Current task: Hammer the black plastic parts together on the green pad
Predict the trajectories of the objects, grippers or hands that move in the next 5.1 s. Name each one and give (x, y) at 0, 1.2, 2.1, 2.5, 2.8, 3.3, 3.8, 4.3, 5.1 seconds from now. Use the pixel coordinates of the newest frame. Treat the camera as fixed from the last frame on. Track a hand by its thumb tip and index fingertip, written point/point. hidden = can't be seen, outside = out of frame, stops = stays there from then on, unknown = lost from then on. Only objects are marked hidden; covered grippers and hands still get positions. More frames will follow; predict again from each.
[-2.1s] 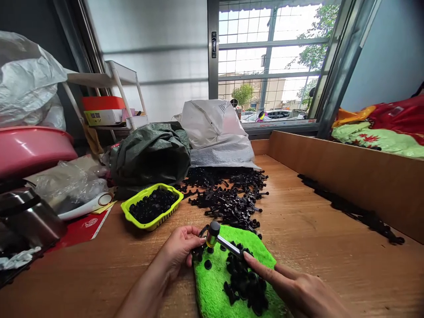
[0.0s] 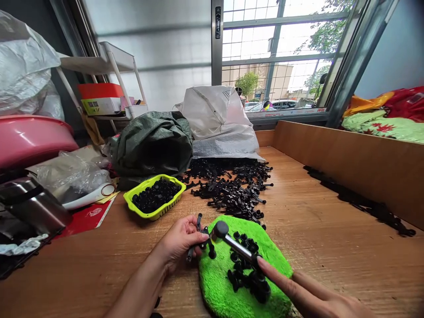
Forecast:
small mallet with black handle: hidden (303, 254) (284, 248) (274, 242) (265, 247) (268, 241) (307, 247) stops
handful of black plastic parts: (197, 238) (212, 238) (215, 242) (215, 243) (214, 244) (215, 242) (198, 216) (224, 215) (224, 215)
left hand: (214, 234)/(202, 227) (220, 227)/(219, 228) (224, 231)/(225, 232) (223, 232)/(226, 232) (221, 232)/(224, 231) (222, 232)/(224, 235) (199, 219)/(198, 208) (223, 214)/(223, 210) (230, 218)/(224, 212)

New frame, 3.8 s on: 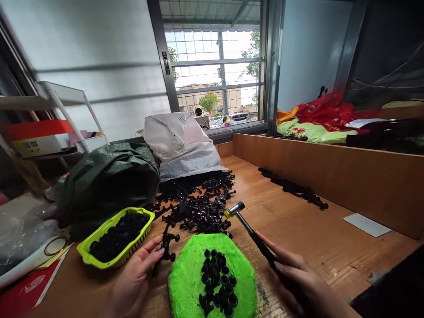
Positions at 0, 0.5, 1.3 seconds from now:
handful of black plastic parts: (166, 246) (192, 237) (192, 237)
left hand: (166, 250)/(165, 238) (192, 236)/(190, 231) (199, 238)/(192, 233)

